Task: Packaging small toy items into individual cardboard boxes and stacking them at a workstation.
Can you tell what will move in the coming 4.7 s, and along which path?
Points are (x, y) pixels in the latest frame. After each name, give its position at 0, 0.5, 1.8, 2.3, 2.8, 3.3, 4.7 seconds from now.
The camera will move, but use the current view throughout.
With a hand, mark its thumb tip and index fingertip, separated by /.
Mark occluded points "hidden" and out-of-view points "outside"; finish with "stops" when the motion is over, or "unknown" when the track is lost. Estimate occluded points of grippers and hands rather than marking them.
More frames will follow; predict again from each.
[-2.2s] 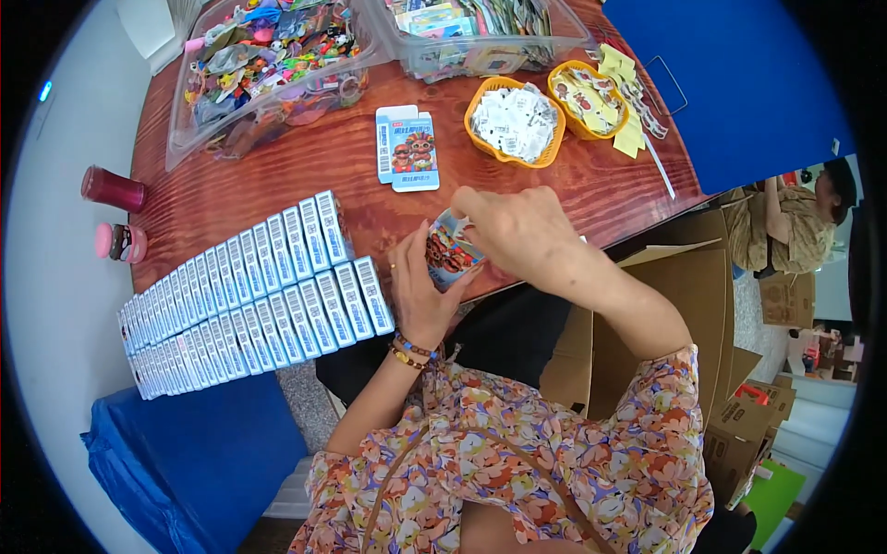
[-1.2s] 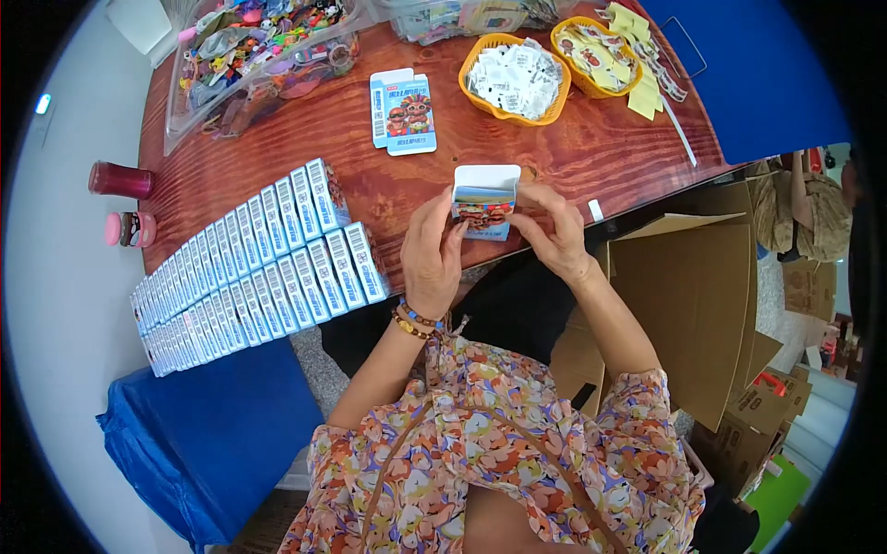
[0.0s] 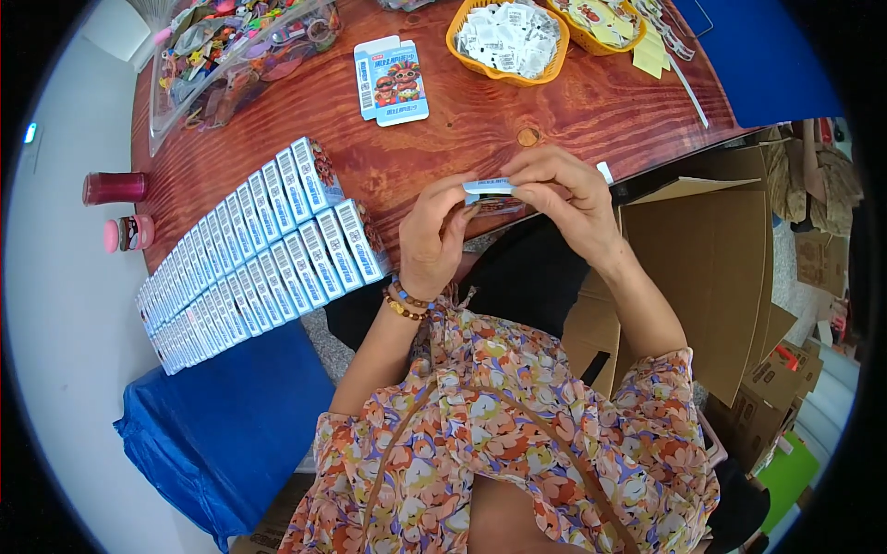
blue cartoon-printed cardboard box: (491, 194) (491, 199) (495, 196) (502, 202) (507, 230) (502, 234) (340, 157)
left hand: (469, 207)/(467, 189) (475, 213)/(457, 186) (469, 209)/(484, 173) (487, 201)/(491, 156) (483, 223)/(493, 169) (486, 221)/(488, 175) (337, 138)/(315, 127)
right hand: (523, 196)/(515, 184) (528, 199)/(511, 183) (529, 205)/(504, 184) (533, 180)/(513, 163) (524, 198)/(511, 183) (522, 218)/(504, 192) (409, 163)/(395, 142)

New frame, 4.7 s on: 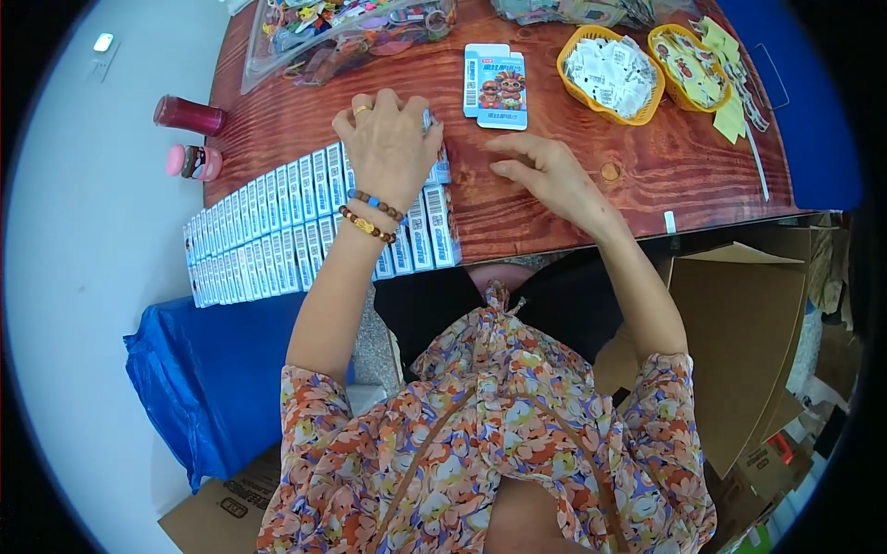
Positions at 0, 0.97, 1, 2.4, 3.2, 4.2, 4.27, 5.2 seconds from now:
blue cartoon-printed cardboard box: (499, 89) (544, 156) (548, 155) (563, 184) (581, 249) (573, 278) stops
flat blue cartoon-printed box blank: hidden (518, 104) (521, 101) (569, 154) stops
left hand: (434, 127)/(416, 111) (528, 163)/(519, 147) (532, 165)/(524, 151) (577, 223)/(538, 169) (570, 261)/(552, 189) (556, 284)/(562, 231) (558, 284)/(558, 227) (562, 272)/(566, 218)
right hand: (498, 167)/(488, 144) (592, 196)/(582, 178) (595, 203)/(585, 184) (588, 203)/(604, 168) (609, 239)/(612, 218) (605, 239)/(588, 232) (602, 246)/(586, 231) (605, 254)/(596, 228)

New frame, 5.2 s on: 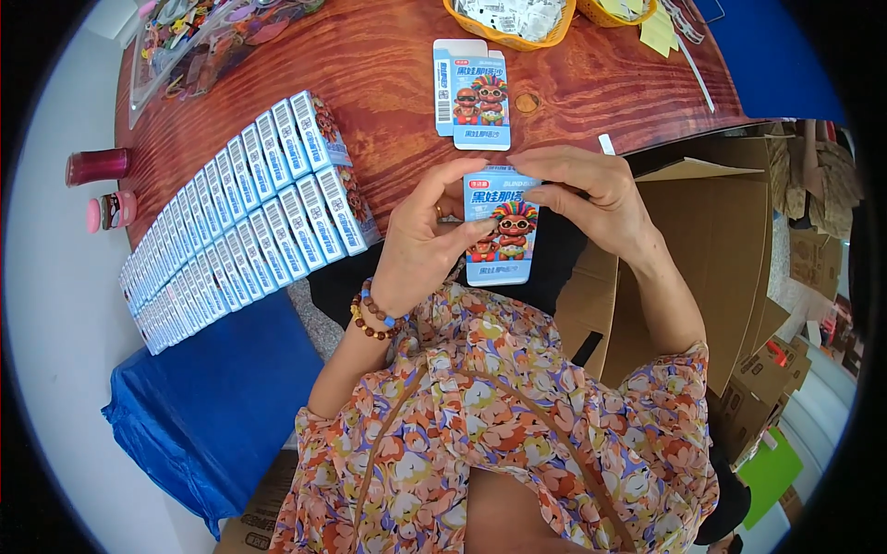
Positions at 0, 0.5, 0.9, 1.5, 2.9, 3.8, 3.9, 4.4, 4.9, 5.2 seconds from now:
blue cartoon-printed cardboard box: (500, 229) (534, 157) (469, 159) (474, 177) (458, 141) (451, 138) (455, 132) (471, 157) (488, 159) (485, 158)
left hand: (491, 222)/(482, 161) (499, 201)/(442, 124) (488, 185)/(435, 119) (480, 199)/(435, 132) (479, 165)/(418, 106) (471, 160)/(406, 101) (470, 158)/(403, 100) (482, 187)/(425, 128) (494, 195)/(441, 128) (493, 196)/(438, 128)
right hand: (536, 191)/(519, 165) (554, 142)/(529, 136) (533, 93)/(522, 99) outside (504, 99)/(518, 103) (511, 112)/(519, 100) (509, 104)/(516, 94) outside outside outside

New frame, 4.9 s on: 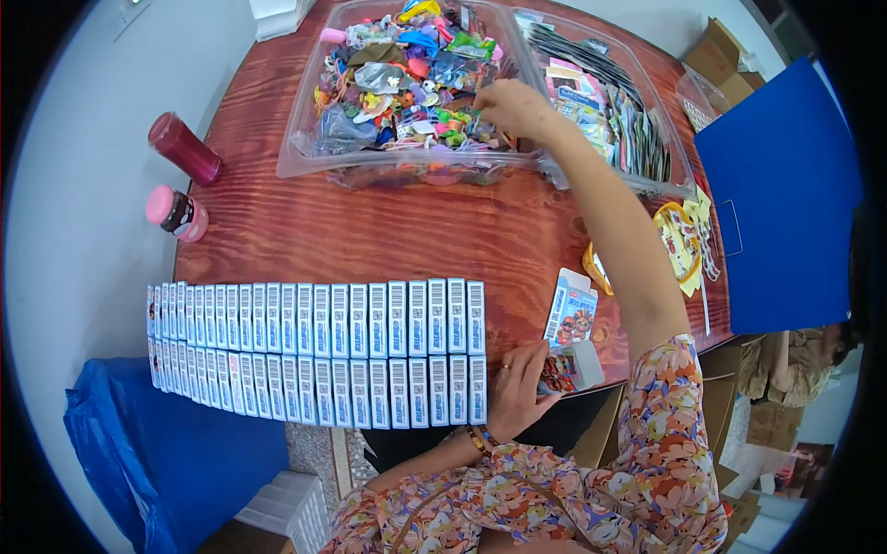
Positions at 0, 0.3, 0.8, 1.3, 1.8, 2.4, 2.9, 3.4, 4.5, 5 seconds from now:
blue cartoon-printed cardboard box: (564, 370) (562, 369) (552, 354) (554, 356) (548, 356) (542, 357) (541, 353) (545, 353) (549, 350) (536, 349)
small white and green toy: hidden (491, 99) (586, 317) (585, 332) (570, 339) hidden hidden hidden hidden hidden
small white sachet: hidden hidden hidden hidden hidden hidden hidden (625, 234) (584, 335) hidden
left hand: (554, 392)/(544, 342) (553, 393)/(543, 342) (555, 374)/(532, 328) (549, 377)/(540, 330) (549, 372)/(539, 328) (547, 377)/(526, 331) (547, 375)/(526, 327) (544, 375)/(529, 328) (551, 368)/(534, 324) (545, 368)/(524, 324)
right hand: (486, 114)/(482, 109) (491, 92)/(481, 90) (597, 318)/(578, 311) (598, 341)/(596, 329) (581, 347)/(591, 340) (624, 327)/(621, 326) (608, 248)/(616, 244) (629, 237)/(630, 235) (600, 344)/(604, 341) (650, 262)/(646, 258)

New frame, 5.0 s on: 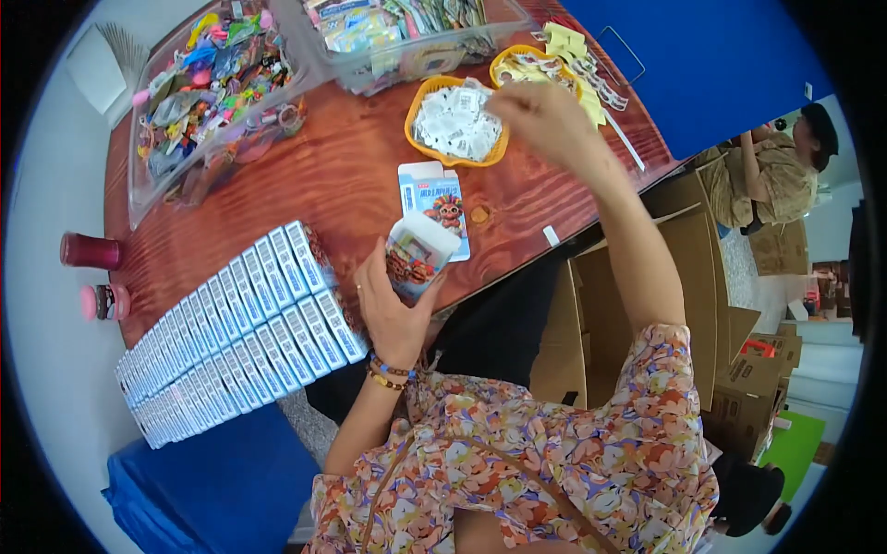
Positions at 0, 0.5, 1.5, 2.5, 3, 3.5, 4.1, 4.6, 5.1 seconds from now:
blue cartoon-printed cardboard box: (414, 258) (425, 258) (429, 260) (455, 259) (458, 267) stops
small yellow tag: hidden (543, 81) (425, 234) hidden hidden hidden hidden hidden hidden
left hand: (440, 274)/(384, 236) (445, 280)/(392, 239) (451, 275)/(396, 234) (437, 284)/(434, 264) (432, 278)/(438, 263) (436, 280)/(425, 260) (436, 278)/(444, 251) (432, 288)/(441, 263) (443, 279)/(440, 237)
right hand: (498, 109)/(499, 109) (540, 83)/(555, 84) (444, 244)/(452, 240) (473, 265)/(475, 242) (477, 272)/(475, 256) (479, 265)/(466, 251) (488, 267)/(462, 256) (494, 271)/(472, 262) (493, 257)/(465, 245)

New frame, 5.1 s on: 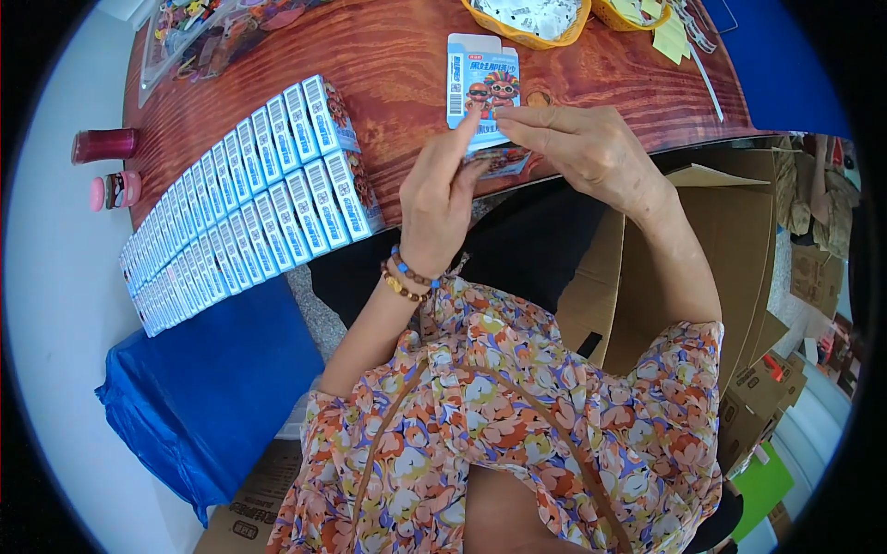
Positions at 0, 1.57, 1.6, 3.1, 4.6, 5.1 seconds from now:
blue cartoon-printed cardboard box: (496, 151) (501, 176) (501, 177) (481, 134) (494, 142) (496, 138)
left hand: (477, 162)/(479, 108) (487, 154)/(492, 104) (487, 156)/(494, 106) (496, 162)/(438, 90) (501, 175)/(456, 88) (510, 175)/(460, 89)
right hand: (541, 147)/(509, 124) (526, 146)/(499, 123) (527, 147)/(501, 123) (511, 131)/(486, 105) (534, 148)/(510, 117) (525, 145)/(503, 103)

